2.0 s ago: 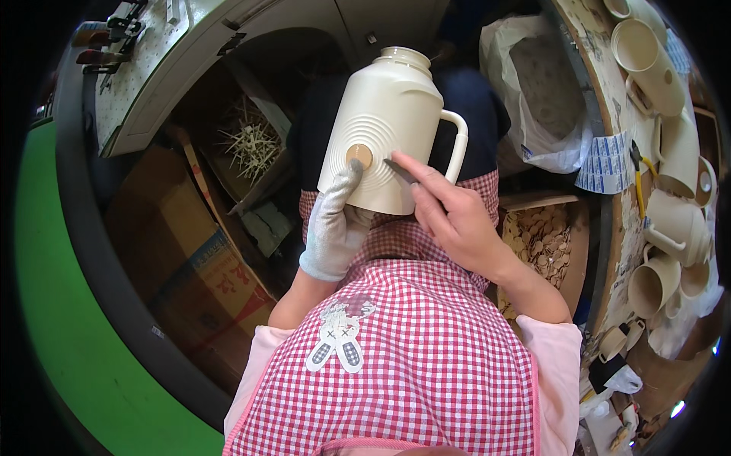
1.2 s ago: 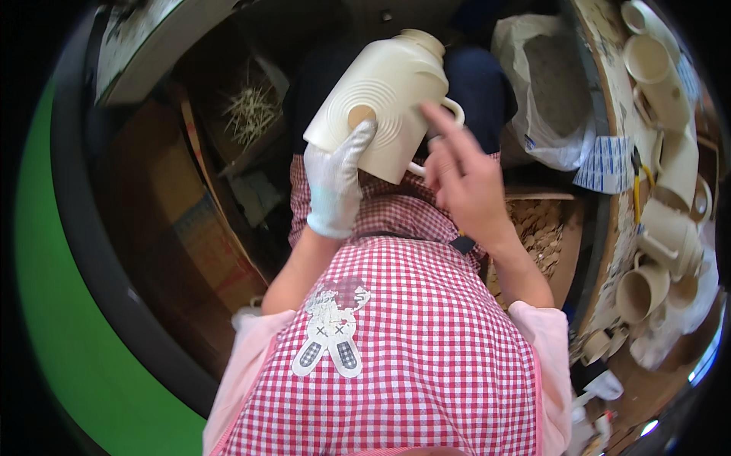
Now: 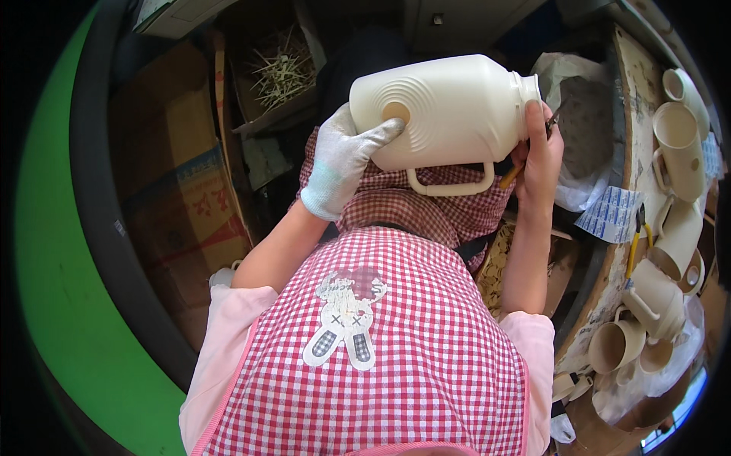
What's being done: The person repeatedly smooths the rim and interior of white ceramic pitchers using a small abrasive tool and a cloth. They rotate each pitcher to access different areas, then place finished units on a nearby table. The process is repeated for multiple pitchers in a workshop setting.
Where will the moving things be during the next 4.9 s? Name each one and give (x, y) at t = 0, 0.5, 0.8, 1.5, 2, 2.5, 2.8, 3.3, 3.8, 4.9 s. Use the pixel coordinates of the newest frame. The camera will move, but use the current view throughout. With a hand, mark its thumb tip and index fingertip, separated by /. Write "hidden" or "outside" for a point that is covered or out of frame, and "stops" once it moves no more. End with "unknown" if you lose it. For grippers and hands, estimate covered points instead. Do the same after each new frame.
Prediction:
cream pitcher with handle: (440, 114) (414, 122) (411, 124) (414, 116) (410, 109) (438, 115) (444, 115) (379, 88) hidden hidden
yellow-handled trimming knife: (541, 135) (461, 146) (434, 153) (460, 199) (531, 168) (546, 154) (568, 155) (626, 157) (660, 161) hidden
left hand: (404, 119)/(392, 100) (400, 144)/(407, 121) (404, 142)/(408, 125) (433, 144)/(434, 141) (359, 130)/(365, 117) (385, 115)/(387, 106) (361, 101)/(377, 97) (310, 90)/(318, 62) unknown
right hand: (530, 105)/(520, 96) (461, 165)/(456, 123) (444, 170)/(431, 134) (462, 173)/(446, 117) (570, 132)/(541, 113) (523, 137)/(542, 120) (532, 137)/(547, 115) (642, 145)/(648, 140) (518, 84)/(517, 76) (499, 80)/(497, 77)

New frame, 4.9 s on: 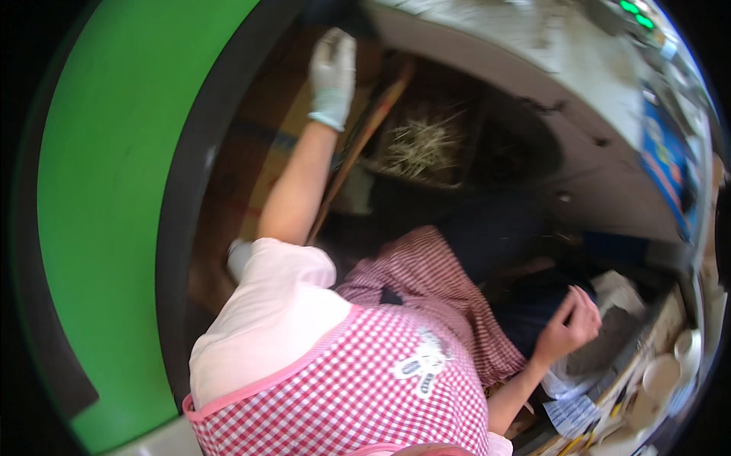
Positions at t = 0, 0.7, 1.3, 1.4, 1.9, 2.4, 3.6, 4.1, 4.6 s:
cream pitcher with handle: (239, 258) (261, 269) (270, 219) (310, 196) (501, 345) (434, 255) (419, 237) (477, 200) (589, 325)
yellow-handled trimming knife: hidden hidden hidden hidden (626, 400) (582, 373) (455, 347) (569, 350) (619, 400)
left hand: (346, 40)/(343, 32) (249, 235)/(236, 237) (273, 204)/(265, 187) (305, 206)/(301, 172) (437, 246)/(437, 227) (437, 307)/(449, 276) (431, 310)/(435, 301) (434, 173)/(432, 109) (403, 88)/(403, 79)
right hand: (573, 294)/(574, 290) (584, 292)/(587, 287) (580, 297)/(582, 292) (578, 293)/(581, 289) (617, 401)/(623, 399) (596, 360)/(582, 344) (441, 312)/(436, 340) (583, 340)/(559, 340) (617, 396)/(623, 399)

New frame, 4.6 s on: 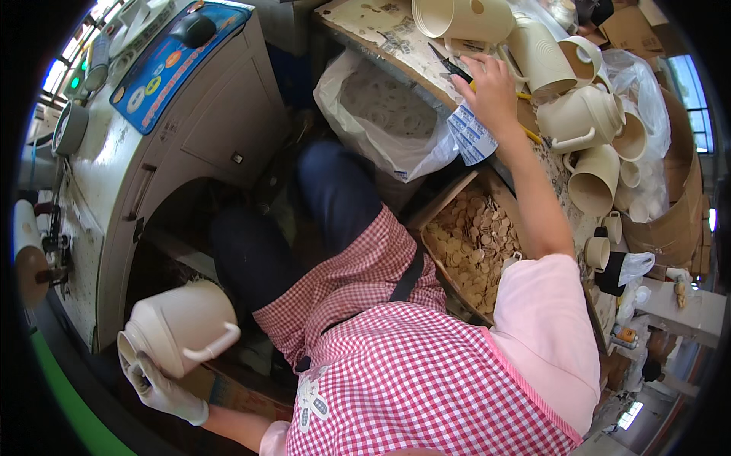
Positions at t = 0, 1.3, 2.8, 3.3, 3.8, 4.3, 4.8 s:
cream pitcher with handle: (180, 328) (199, 317) (219, 289) (219, 298) (220, 300) (211, 297) (261, 253)
left hand: (138, 354)/(135, 347) (193, 321)/(138, 313) (260, 300)/(209, 272) (274, 302)/(231, 274) (273, 300)/(231, 275) (275, 280)/(221, 235) (233, 298)/(239, 257)
right hand: (453, 72)/(460, 61) (394, 127)/(396, 124) (257, 296)/(233, 293) (263, 298)/(246, 298) (265, 300)/(245, 299) (263, 296)/(262, 288) (290, 170)/(294, 180)

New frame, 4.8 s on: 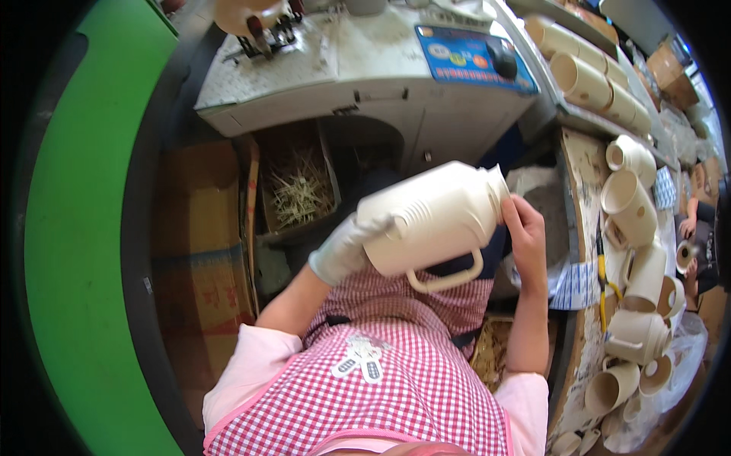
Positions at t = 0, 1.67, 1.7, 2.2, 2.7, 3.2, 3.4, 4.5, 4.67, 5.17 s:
cream pitcher with handle: (246, 14) (590, 84) (585, 83) hidden hidden hidden hidden hidden hidden hidden
cream pitcher with handle: (432, 219) (439, 233) (440, 233) (441, 236) (397, 195) (415, 217) (425, 223) (421, 219) (422, 221) (413, 213)
round tan disc: hidden hidden hidden hidden hidden hidden (504, 346) (419, 256) (420, 257) (405, 238)
left hand: (387, 218)/(405, 205) (394, 228)/(412, 219) (394, 228)/(411, 220) (397, 228)/(409, 216) (359, 230)/(356, 197) (374, 222)/(386, 210) (399, 246)/(401, 217) (407, 257)/(410, 245) (411, 258)/(411, 244) (392, 254)/(402, 226)
right hand: (502, 199)/(492, 206) (612, 91)/(619, 94) (611, 91)/(621, 93) (554, 61)/(567, 59) (513, 342)/(509, 349) (500, 342)/(504, 337) (508, 345)/(511, 341) (425, 255)/(426, 258) (427, 255)/(429, 262) (413, 236)/(441, 241)

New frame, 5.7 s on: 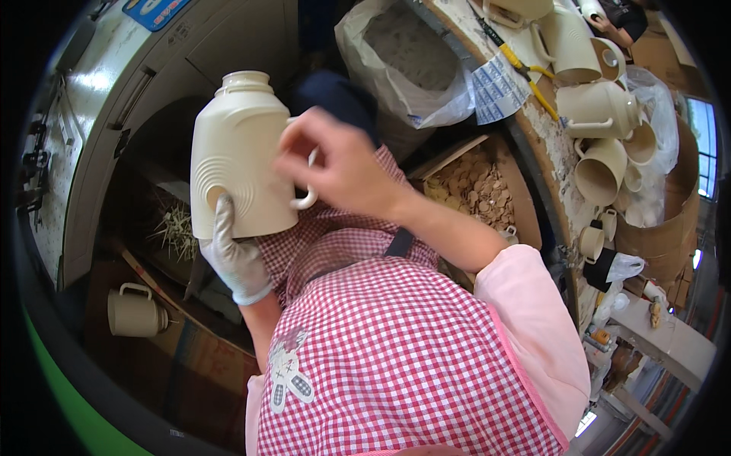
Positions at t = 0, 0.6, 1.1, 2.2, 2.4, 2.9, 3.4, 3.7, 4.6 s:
cream pitcher with handle: (246, 160) (267, 174) (262, 174) (255, 154) (282, 153) (278, 133) (76, 252) hidden hidden
yellow-handled trimming knife: (498, 41) (472, 47) (284, 189) (358, 153) (373, 147) (372, 105) (457, 46) (491, 27) (491, 27)
round tan disc: (218, 198) (251, 187) (259, 181) (240, 196) (246, 232) (257, 169) (73, 326) hidden hidden
left hand: (234, 207)/(222, 183) (234, 216)/(244, 187) (250, 209)/(253, 187) (234, 223)/(239, 195) (235, 243)/(234, 211) (174, 204)/(180, 176) (122, 276)/(116, 251) unknown
right hand: (291, 152)/(305, 137) (460, 31)/(436, 26) (311, 194)/(269, 181) (305, 162)/(283, 126) (351, 80)/(337, 82) (343, 27)/(325, 63) (463, 15)/(468, 3) (394, 42)/(388, 30) (294, 111)/(290, 106)

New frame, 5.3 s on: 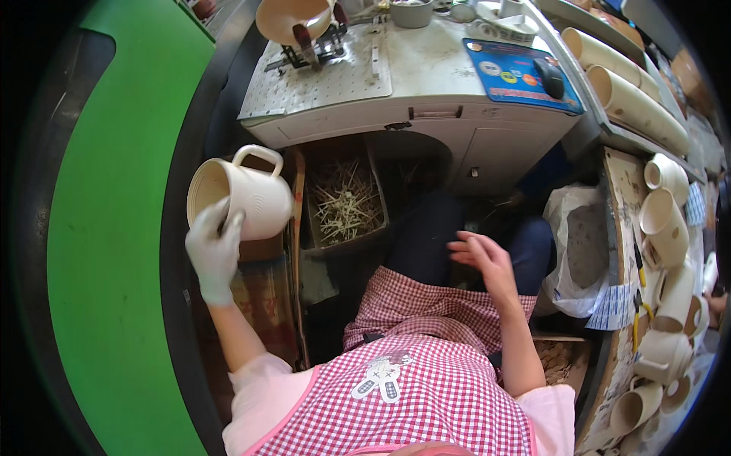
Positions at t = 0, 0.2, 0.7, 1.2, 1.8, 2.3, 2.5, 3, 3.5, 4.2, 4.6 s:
cream pitcher with handle: (242, 199) (391, 221) (489, 298) (486, 281) (425, 274) (390, 265) (389, 272) (322, 205) (303, 186) (365, 234) (383, 227)
yellow-handled trimming knife: (640, 262) (640, 262) (640, 262) (637, 255) (450, 265) (451, 302) (462, 329) (624, 243) hidden hidden (645, 274)
left hand: (241, 218)/(234, 205) (351, 294)/(351, 282) (473, 274)/(474, 246) (480, 264)/(479, 249) (417, 302)/(423, 279) (428, 316)/(427, 304) (432, 323)/(430, 316) (309, 195)/(285, 167) (264, 187)/(257, 188) (326, 232)/(318, 212) (355, 230)/(308, 183)
right hand: (472, 239)/(461, 232) (489, 221)/(458, 206) (547, 275)/(550, 258) (636, 250)/(634, 241) (458, 274)/(472, 261) (459, 299)/(469, 326) (439, 315)/(451, 338) (618, 255)/(621, 254) (623, 259)/(627, 254) (557, 255)/(559, 255) (577, 243)/(581, 247)

